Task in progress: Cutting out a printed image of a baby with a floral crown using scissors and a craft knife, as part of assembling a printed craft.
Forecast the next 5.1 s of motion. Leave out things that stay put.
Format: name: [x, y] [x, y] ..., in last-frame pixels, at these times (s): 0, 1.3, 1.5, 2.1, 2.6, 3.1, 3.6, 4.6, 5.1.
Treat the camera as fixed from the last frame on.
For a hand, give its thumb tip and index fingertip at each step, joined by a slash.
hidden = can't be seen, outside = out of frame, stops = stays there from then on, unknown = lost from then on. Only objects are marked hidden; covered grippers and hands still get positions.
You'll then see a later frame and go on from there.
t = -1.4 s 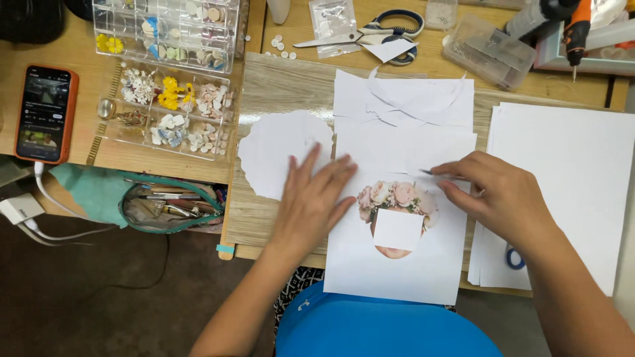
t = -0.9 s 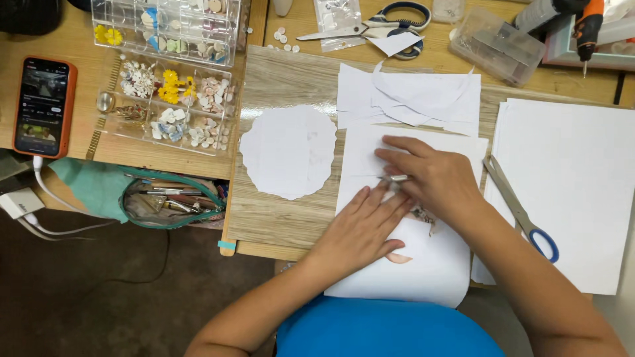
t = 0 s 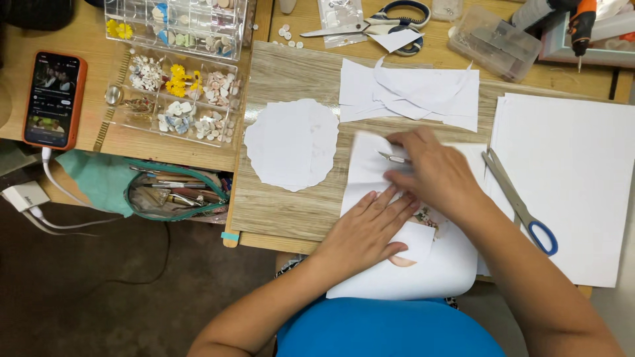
printed picture of baby with floral crown: [411, 234] [408, 205] [408, 205] [413, 189] [408, 188] stops
silver craft knife: [396, 159] [390, 69] [427, 66] [499, 163] [397, 226] [364, 225] [363, 226] [397, 226] [409, 226]
wide white paper offcut with arched edge: [417, 159] [399, 93] [399, 94] [410, 96] stops
left hand: [408, 250]/[416, 206] [407, 216]/[413, 172] [408, 208]/[413, 162] [398, 194]/[409, 162] [358, 235]/[356, 203] stops
right hand: [392, 176]/[394, 140] [383, 90]/[381, 63] [409, 84]/[416, 56] [505, 170]/[497, 146] [402, 237]/[387, 226] [372, 233]/[363, 227] [375, 235]/[364, 229] [406, 236]/[392, 228] [423, 236]/[413, 230]

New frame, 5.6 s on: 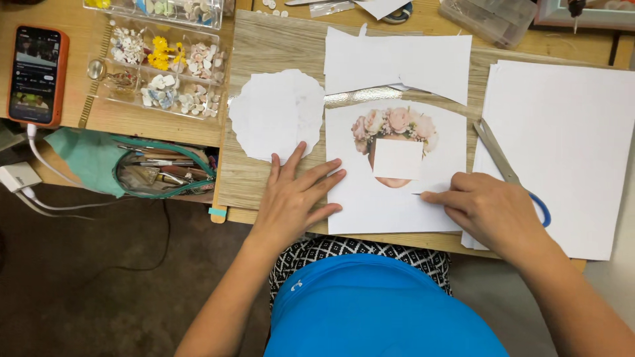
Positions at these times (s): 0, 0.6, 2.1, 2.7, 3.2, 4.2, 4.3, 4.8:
printed picture of baby with floral crown: [397, 158] [397, 158] [397, 158] [400, 165] [397, 164] [400, 161] [410, 143] [410, 143]
silver craft knife: [427, 194] [466, 195] hidden [436, 159] [434, 159] [478, 152] [473, 156] [477, 53]
long white paper strip: hidden hidden [397, 217] [399, 221] [397, 221] [360, 196] [376, 164] [409, 64]
left hand: [340, 207]/[344, 171] [342, 207]/[345, 170] [341, 209]/[348, 173] [389, 239]/[401, 223] [389, 238]/[398, 227] [389, 211]/[403, 209] [407, 182]/[423, 178] [390, 75]/[408, 53]
right hand: [447, 204]/[427, 196] [490, 206]/[466, 198] [515, 211]/[485, 199] [427, 166]/[428, 147] [427, 165]/[429, 146] [452, 153]/[446, 148] [460, 166]/[427, 137] [451, 73]/[456, 49]

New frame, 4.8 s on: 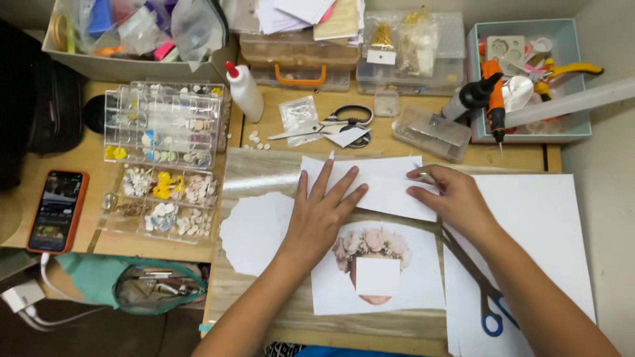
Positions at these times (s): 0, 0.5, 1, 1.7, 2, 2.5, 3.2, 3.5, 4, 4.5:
printed picture of baby with floral crown: [377, 268] [382, 270] [372, 273] [369, 278] [382, 281] [381, 286] stops
silver craft knife: [427, 177] [452, 199] [467, 276] [429, 271] [424, 262] [375, 250] [363, 245] [364, 245] [363, 248] [373, 248]
left hand: [353, 206]/[366, 188] [378, 256]/[394, 242] [379, 288]/[385, 260] [375, 253]/[389, 237] [356, 252]/[365, 233] [348, 262]/[351, 234] [351, 271]/[352, 235] stops
right hand: [408, 193]/[410, 172] [456, 209]/[455, 175] [459, 270]/[450, 260] [426, 277]/[421, 259] [427, 270]/[420, 257] [382, 250]/[375, 242] [365, 253]/[361, 253] [368, 254]/[362, 252] [373, 257]/[365, 253] [388, 254]/[380, 250]

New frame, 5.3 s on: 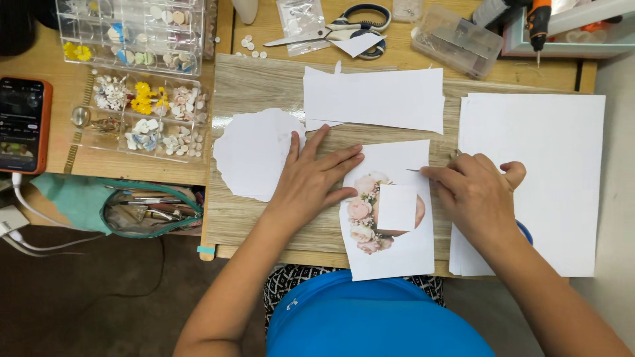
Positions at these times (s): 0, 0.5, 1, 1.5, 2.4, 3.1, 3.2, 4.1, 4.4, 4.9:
printed picture of baby with floral crown: [389, 210] [389, 210] [389, 210] [387, 220] [384, 220] [382, 222] [382, 224] [372, 194] [374, 197] [376, 198]
silver craft knife: [421, 171] [437, 176] [454, 175] [401, 212] [400, 212] [396, 213] [396, 215] [420, 206] [437, 198] [398, 189]
short tapered white paper offcut: hidden [395, 156] [395, 156] [391, 151] [382, 154] [344, 95] [345, 101] stops
left hand: [356, 192]/[362, 154] [355, 192]/[362, 154] [356, 193]/[363, 154] [353, 170]/[370, 159] [358, 169]/[361, 141] [361, 113]/[357, 82] [369, 150]/[375, 139] [367, 234]/[357, 204] [348, 188]/[356, 178] [341, 208]/[350, 193]
right hand: [440, 178]/[426, 174] [461, 185]/[445, 179] [463, 179]/[453, 176] [393, 215]/[392, 186] [393, 216]/[390, 187] [394, 217]/[390, 187] [396, 217]/[390, 189] [421, 205]/[413, 193] [428, 202]/[429, 178] [401, 195]/[402, 171]

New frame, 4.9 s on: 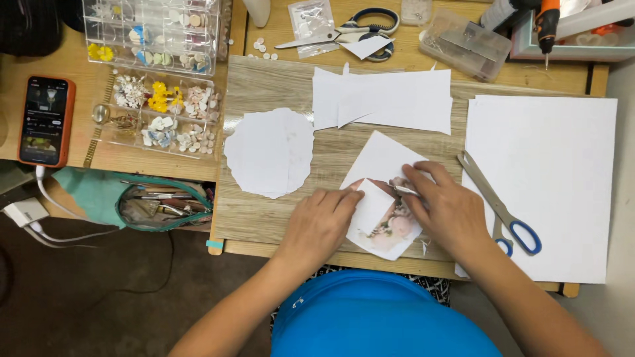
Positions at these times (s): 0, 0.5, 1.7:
printed picture of baby with floral crown: [383, 198] [398, 205] [378, 217]
silver craft knife: [405, 189] [418, 155] [362, 195]
left hand: [348, 207]/[357, 192] [359, 201]/[361, 168] [352, 212]/[355, 168]
right hand: [409, 195]/[409, 172] [421, 163]/[420, 143] [371, 198]/[361, 198]

